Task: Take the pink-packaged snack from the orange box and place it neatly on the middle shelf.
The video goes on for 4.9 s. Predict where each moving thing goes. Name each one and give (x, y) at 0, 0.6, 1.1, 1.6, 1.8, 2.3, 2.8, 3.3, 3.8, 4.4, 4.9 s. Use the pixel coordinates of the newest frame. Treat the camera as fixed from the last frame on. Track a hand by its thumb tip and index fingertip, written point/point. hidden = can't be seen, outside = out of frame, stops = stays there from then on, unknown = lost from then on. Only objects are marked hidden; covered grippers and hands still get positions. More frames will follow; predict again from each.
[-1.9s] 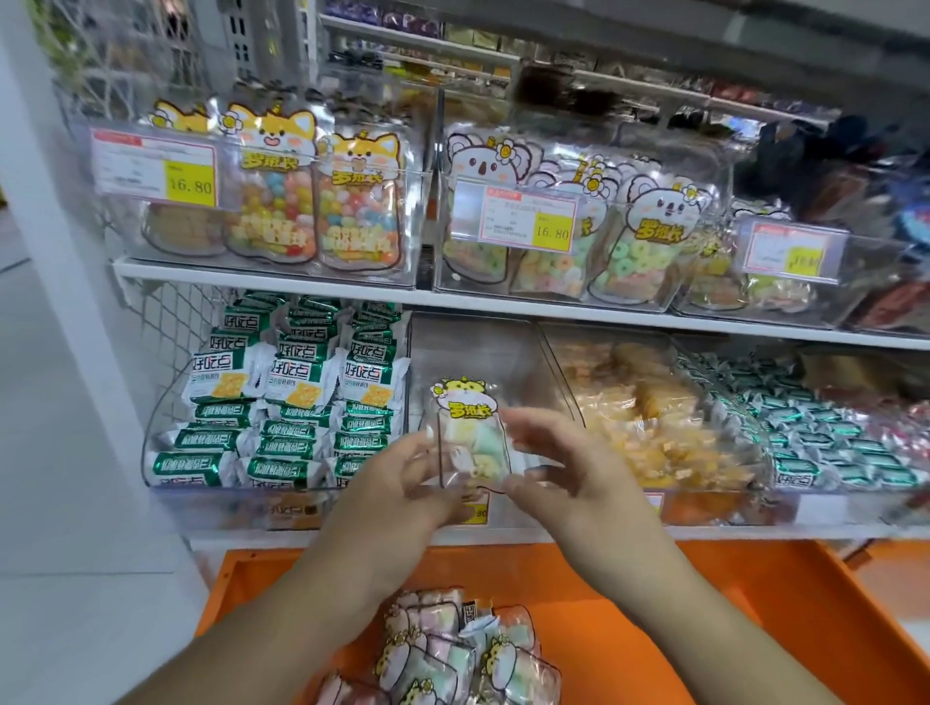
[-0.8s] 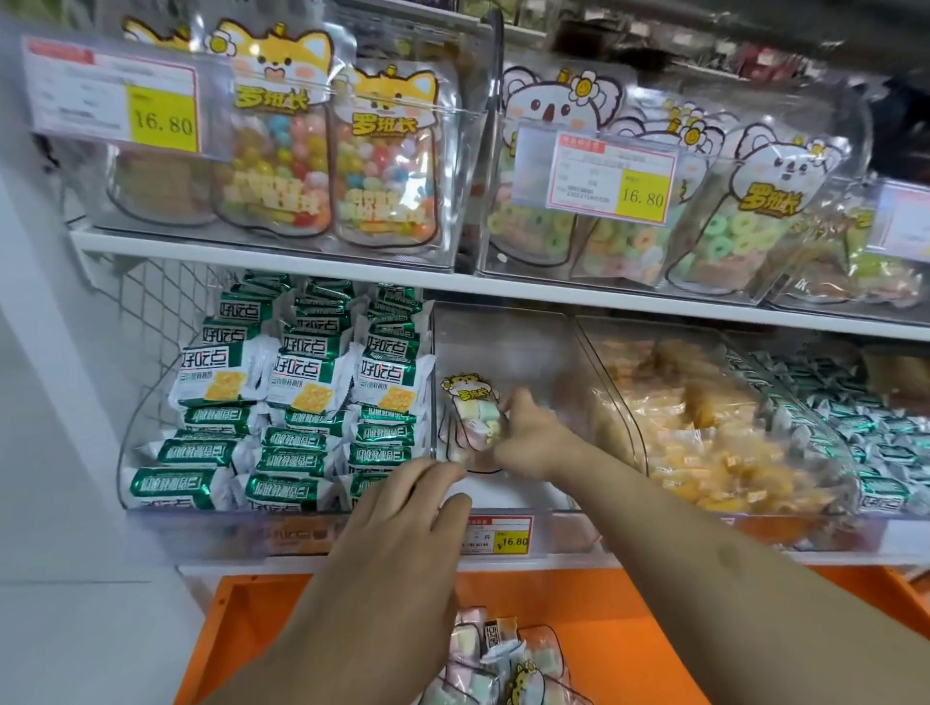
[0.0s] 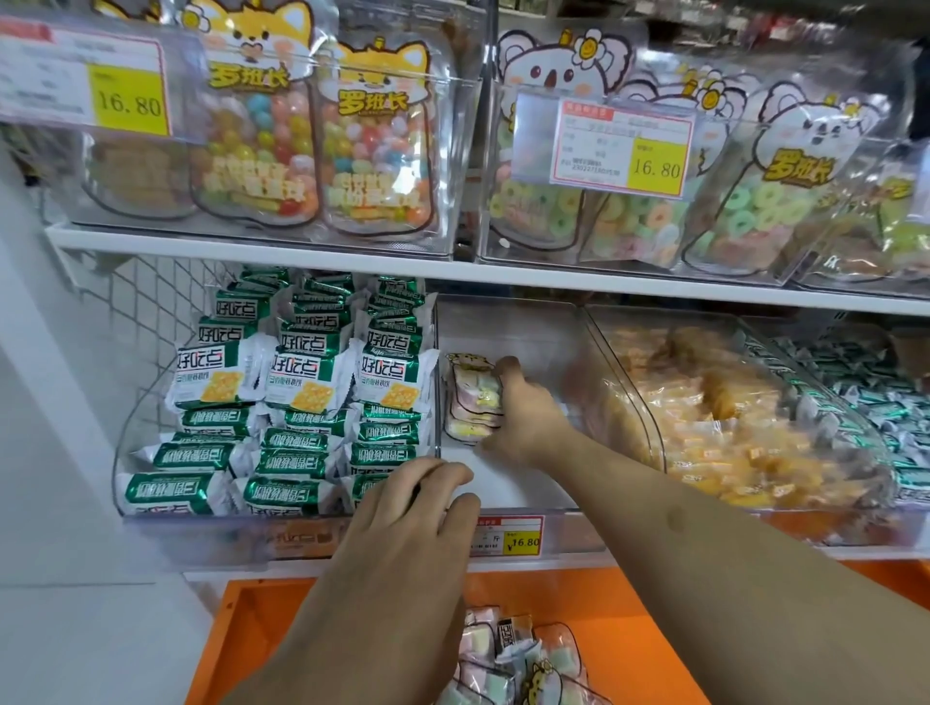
stack of pastel marshmallow packets: (475, 398) (473, 396) (477, 398) (484, 405) (499, 415) stops
green and white cracker packet: (513, 638) (513, 638) (513, 638) (513, 638) (513, 638) (513, 638) (504, 634) (474, 681) (364, 691) (377, 379) (377, 380)
left hand: (423, 639)/(466, 538) (425, 629)/(468, 538) (425, 640)/(463, 539) (444, 611)/(475, 516) (485, 597)/(515, 516) outside outside (474, 704)/outside outside/(369, 667) (306, 441)/(310, 379) (305, 457)/(309, 381)
right hand: (478, 443)/(498, 378) (464, 440)/(485, 371) (457, 441)/(492, 363) (484, 446)/(522, 364) (514, 439)/(546, 376) outside/(539, 678) (524, 636)/(526, 623) outside/(495, 691) outside/(370, 692) (386, 386)/(393, 354) (400, 399)/(401, 347)

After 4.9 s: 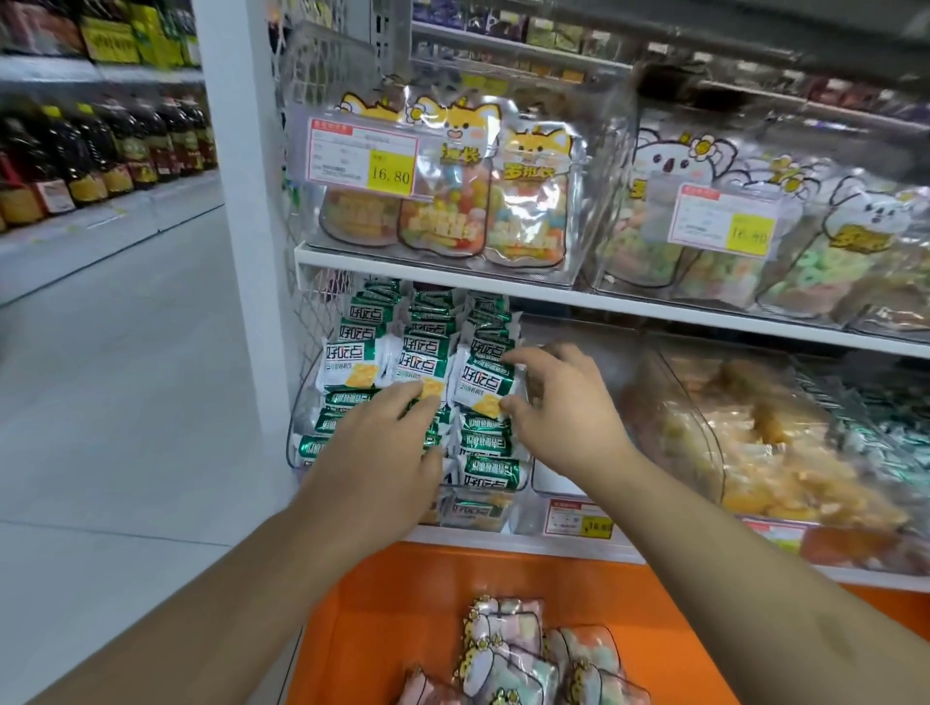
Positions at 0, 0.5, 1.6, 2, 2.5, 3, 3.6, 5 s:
pink marshmallow packets: outside outside outside outside (538, 694) (526, 665) (605, 557) (622, 590)
pastel marshmallow packet: hidden outside outside outside (751, 701) (722, 634) (714, 580) (716, 598)
left hand: (440, 434)/(440, 375) (552, 615)/(550, 587) outside/(484, 680) outside/(502, 670) (550, 694)/(537, 614) (538, 645)/(550, 604) (622, 591)/(585, 565) unknown
right hand: (505, 397)/(506, 355) (611, 607)/(593, 617) outside/(592, 690) outside/(607, 691) (709, 668)/(707, 650) (681, 596)/(661, 575) (691, 578)/(633, 540) (702, 568)/(646, 545)

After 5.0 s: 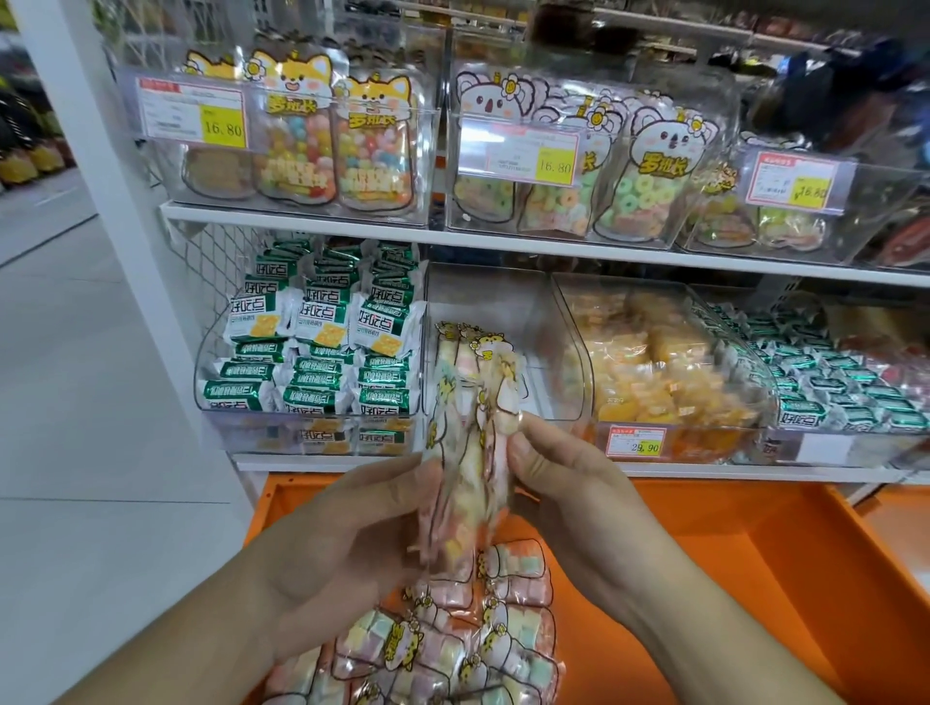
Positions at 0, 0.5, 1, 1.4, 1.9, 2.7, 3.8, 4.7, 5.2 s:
pink marshmallow packets: (453, 472) (444, 469) (398, 430) (404, 434) (419, 468) (440, 480) (480, 340) (457, 382) (455, 371)
pastel marshmallow packet: (487, 458) (478, 498) (482, 453) (497, 439) (440, 464) (480, 478) (481, 326) (455, 374) (455, 371)
right hand: (508, 447)/(479, 438) (511, 428)/(451, 443) (493, 467)/(486, 435) (503, 453)/(514, 427) (453, 455)/(452, 452) (495, 443)/(495, 477) (488, 337)/(513, 327) (446, 397)/(487, 404) (509, 387)/(488, 389)

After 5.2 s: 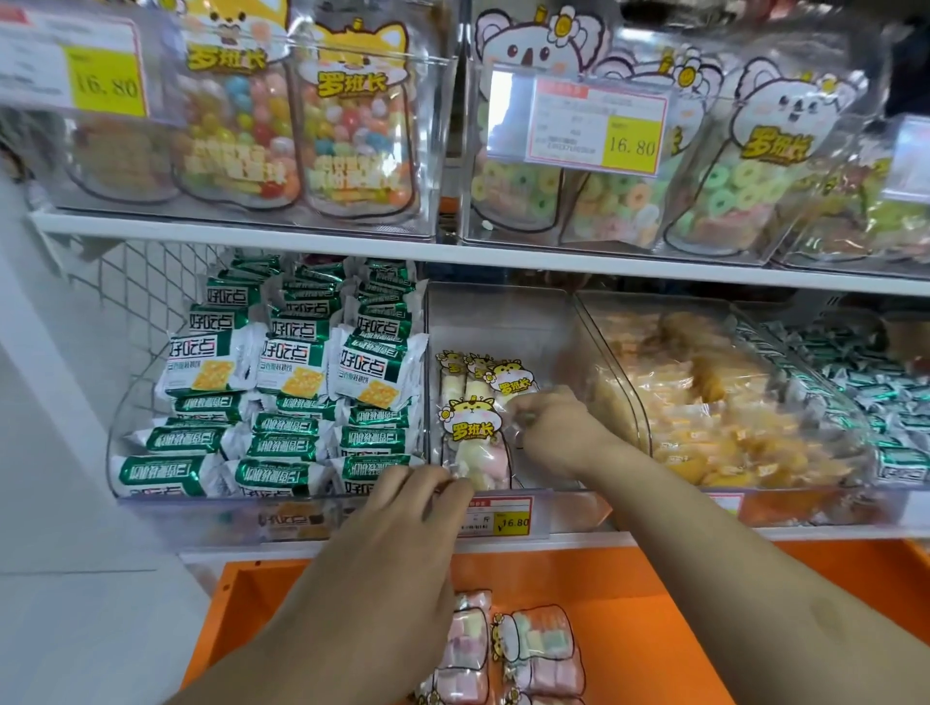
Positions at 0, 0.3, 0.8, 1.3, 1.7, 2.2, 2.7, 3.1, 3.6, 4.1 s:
stack of pastel marshmallow packets: (487, 382) (482, 385) (479, 369) (475, 366) (468, 361) (470, 373) stops
pink marshmallow packets: (475, 442) (475, 442) (475, 442) (475, 442) (475, 442) (470, 424) (472, 434) (473, 433) (478, 436) (524, 451)
pastel marshmallow packet: (478, 445) (478, 445) (478, 445) (478, 445) (478, 445) (478, 445) (478, 445) (478, 445) (485, 448) (543, 454)
left hand: (465, 542)/(492, 453) (460, 544)/(493, 452) (455, 556)/(492, 456) (448, 551)/(491, 460) (445, 545)/(491, 459) (458, 542)/(493, 453) (456, 548)/(490, 458) (461, 548)/(494, 454) (472, 542)/(498, 456) (519, 340)/(506, 360)
right hand: (532, 437)/(507, 440) (519, 431)/(499, 389) (507, 397)/(517, 377) (508, 388)/(507, 386) (484, 355)/(496, 360) (475, 377)/(470, 374) (472, 385)/(464, 387) (472, 399)/(476, 371) (476, 433)/(494, 407) (485, 445)/(500, 411)

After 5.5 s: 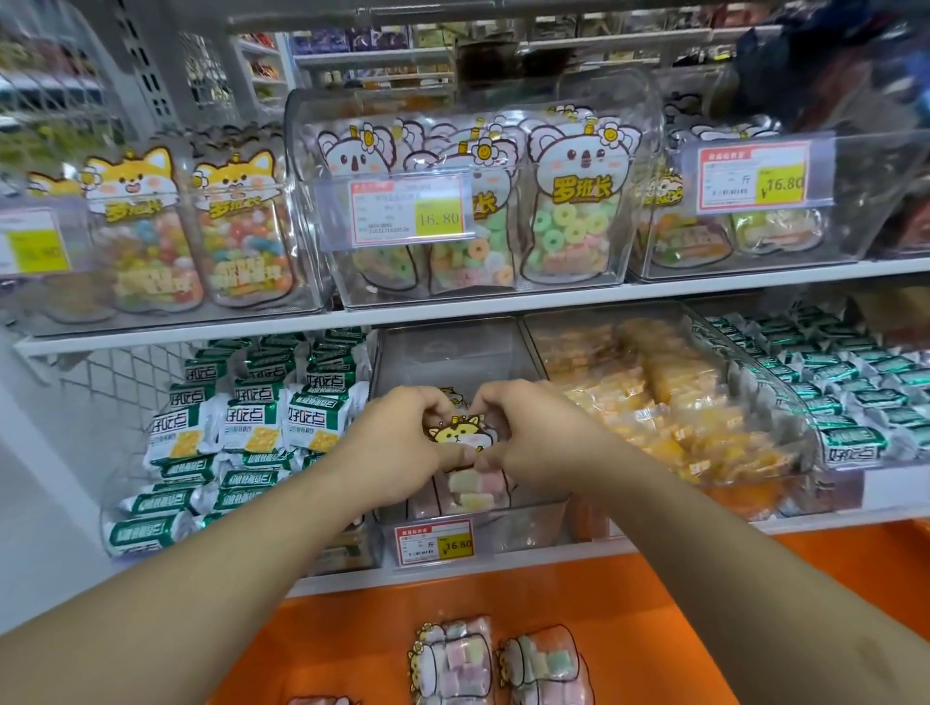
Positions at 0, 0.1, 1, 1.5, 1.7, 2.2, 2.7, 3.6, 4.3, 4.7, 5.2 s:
stack of pastel marshmallow packets: (444, 408) (444, 408) (444, 408) (444, 408) (444, 408) (444, 408) (444, 408) (444, 408) (444, 408) (454, 427) (458, 427)
pink marshmallow packets: (458, 468) (467, 470) (454, 480) (463, 471) (469, 470) (476, 478) (451, 484) (416, 454) (237, 572) (202, 505) (166, 510)
pastel marshmallow packet: (472, 465) (483, 464) (510, 482) (510, 483) (500, 477) (483, 485) (456, 487) (426, 456) (255, 571) (217, 507) (185, 511)
left hand: (480, 450)/(458, 429) (491, 460)/(471, 429) (431, 482)/(427, 432) (453, 426)/(457, 427) (442, 442)/(469, 441) (476, 472)/(481, 445) (461, 478)/(456, 442) (451, 492)/(445, 411) (346, 581)/(324, 530) (308, 529)/(289, 481) (294, 516)/(251, 472)
right hand: (474, 463)/(475, 427) (486, 458)/(486, 428) (506, 463)/(486, 420) (509, 472)/(490, 425) (497, 472)/(495, 432) (486, 467)/(491, 424) (471, 469)/(474, 453) (483, 398)/(486, 393) (305, 491)/(298, 488) (456, 435)/(454, 428) (427, 439)/(468, 440)

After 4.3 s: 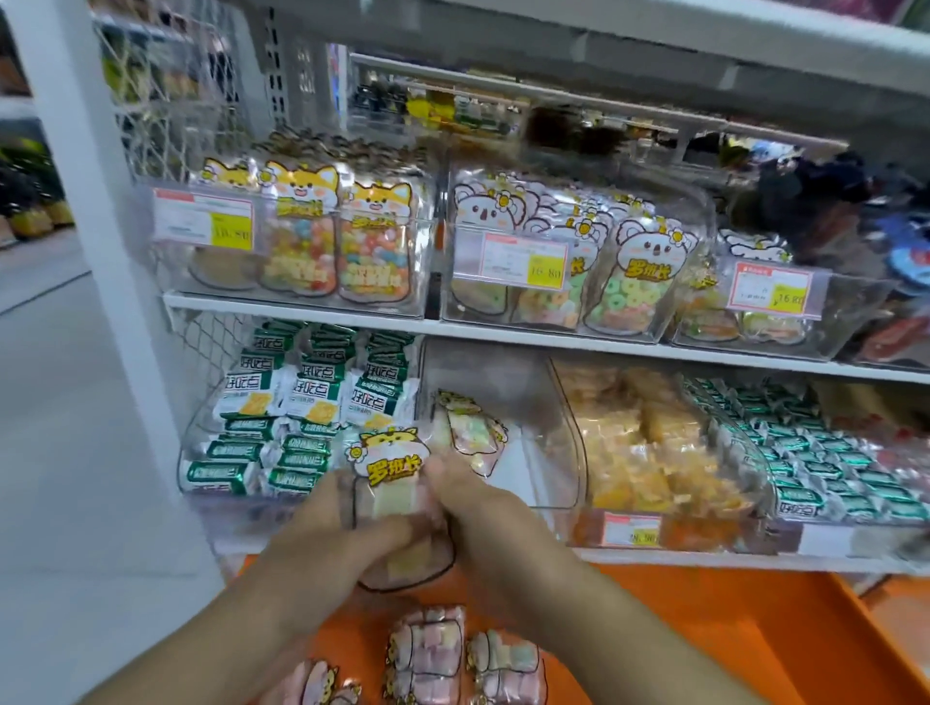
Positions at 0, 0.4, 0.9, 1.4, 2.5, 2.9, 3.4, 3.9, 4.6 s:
stack of pastel marshmallow packets: (471, 432) (461, 428) (456, 430) (451, 427) (451, 425) (556, 430) (666, 459) (656, 464) (645, 463)
pink marshmallow packets: (397, 506) (363, 465) (349, 464) (357, 469) (368, 473) (434, 451) (505, 404) (507, 398) (501, 398)
pastel marshmallow packet: (400, 509) (367, 469) (354, 468) (361, 474) (370, 478) (436, 455) (506, 409) stops
left hand: (428, 535)/(403, 494) (405, 490)/(368, 452) (387, 479)/(341, 439) (389, 487)/(356, 450) (406, 495)/(369, 462) (449, 459)/(437, 464) (527, 415)/(495, 396) (508, 419)/(503, 398) (505, 423)/(465, 388)
right hand: (406, 460)/(388, 458) (482, 439)/(477, 432) (450, 438)/(481, 445) (445, 442)/(458, 424) (432, 441)/(461, 404) (537, 457)/(555, 409) (651, 485)/(650, 443) (644, 489)/(638, 446) (634, 491)/(630, 448)

